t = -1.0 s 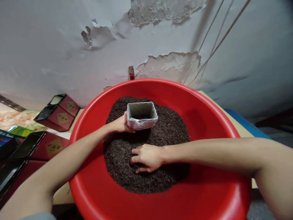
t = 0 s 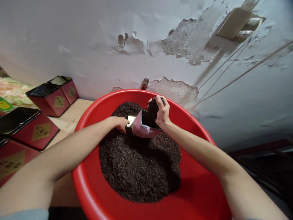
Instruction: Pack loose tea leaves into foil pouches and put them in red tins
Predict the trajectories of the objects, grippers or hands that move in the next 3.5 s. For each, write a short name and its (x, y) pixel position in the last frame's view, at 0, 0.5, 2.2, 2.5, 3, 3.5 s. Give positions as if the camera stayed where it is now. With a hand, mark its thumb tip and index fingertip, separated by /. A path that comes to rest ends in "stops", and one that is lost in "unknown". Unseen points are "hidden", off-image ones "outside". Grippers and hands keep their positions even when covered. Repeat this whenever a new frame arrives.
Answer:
handful of dark tea leaves: hidden hidden hidden (152, 134) (158, 109) hidden
left hand: (124, 135)/(129, 125) (124, 135)/(129, 126) (133, 137)/(141, 112) (138, 138)/(145, 119) (136, 139)/(142, 119) (135, 139)/(141, 121)
right hand: (156, 96)/(155, 100) (156, 96)/(155, 102) (121, 155)/(120, 150) (143, 135)/(142, 133) (151, 112)/(147, 109) (155, 110)/(146, 107)

